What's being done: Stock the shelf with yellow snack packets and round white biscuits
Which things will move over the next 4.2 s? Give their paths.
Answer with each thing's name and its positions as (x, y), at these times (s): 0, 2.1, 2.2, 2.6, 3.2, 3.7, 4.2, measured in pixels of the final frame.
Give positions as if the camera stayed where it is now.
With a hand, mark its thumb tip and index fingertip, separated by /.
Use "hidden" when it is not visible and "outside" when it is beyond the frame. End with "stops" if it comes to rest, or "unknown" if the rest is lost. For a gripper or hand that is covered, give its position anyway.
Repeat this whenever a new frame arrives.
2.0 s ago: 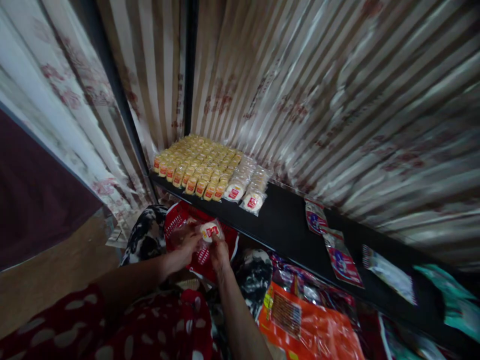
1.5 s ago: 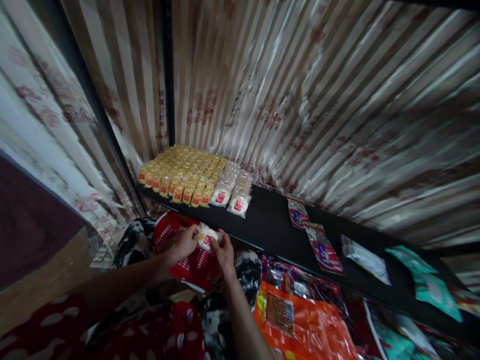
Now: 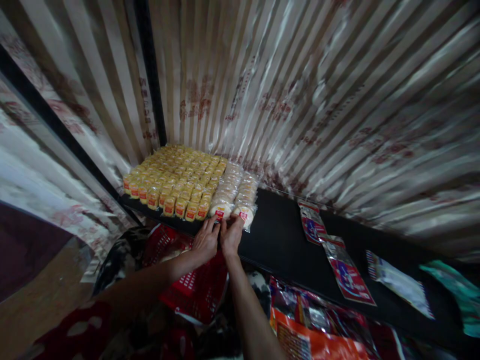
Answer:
round white biscuit packet with red label: hidden hidden (180, 265) (179, 262) (202, 257) (244, 233) (242, 219)
right hand: (226, 220)/(229, 215) (183, 254)/(181, 255) (184, 257)/(181, 257) (189, 262)/(193, 253) (205, 265)/(210, 257) (246, 239)/(249, 231) (245, 227)/(249, 222)

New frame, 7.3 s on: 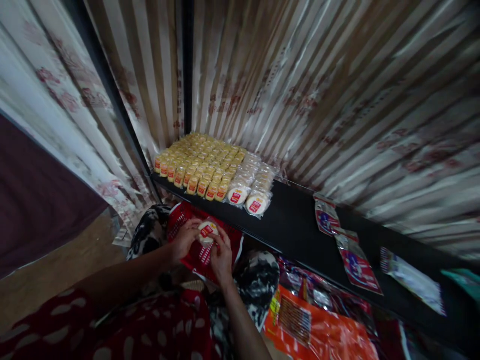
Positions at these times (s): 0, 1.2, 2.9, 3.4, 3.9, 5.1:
round white biscuit packet with red label: (208, 232) (237, 205) (237, 201) stops
round white biscuit packet with red label: hidden hidden hidden hidden (190, 238) (233, 228)
left hand: (203, 233)/(202, 223) (231, 219)/(233, 204) unknown
right hand: (215, 246)/(208, 236) (246, 210)/(247, 207) unknown

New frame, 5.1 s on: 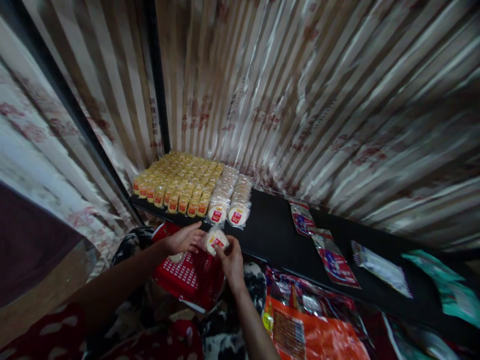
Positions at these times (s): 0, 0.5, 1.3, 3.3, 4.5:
round white biscuit packet with red label: (217, 242) (234, 229) (239, 219) stops
round white biscuit packet with red label: (175, 256) hidden hidden (178, 248) (233, 236)
left hand: (202, 222)/(208, 238) (227, 226)/(229, 225) (231, 226)/(237, 218) (175, 248)/(177, 249) (222, 241)/(223, 230)
right hand: (218, 245)/(224, 238) (239, 232)/(243, 236) (243, 225)/(245, 229) (175, 255)/(174, 254) (237, 238)/(237, 236)

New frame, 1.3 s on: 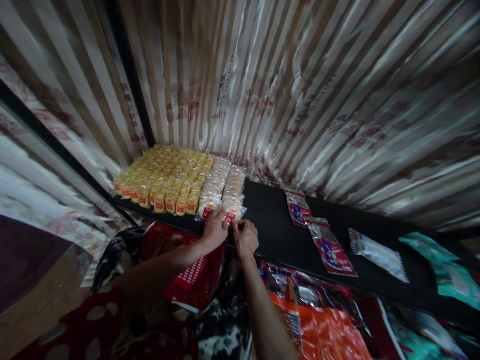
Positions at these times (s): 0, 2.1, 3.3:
round white biscuit packet with red label: hidden (171, 247) (224, 234)
left hand: (223, 222)/(228, 214) (167, 247)/(170, 248) (213, 240)/(214, 228)
right hand: (235, 220)/(238, 225) (167, 255)/(166, 253) (229, 236)/(229, 233)

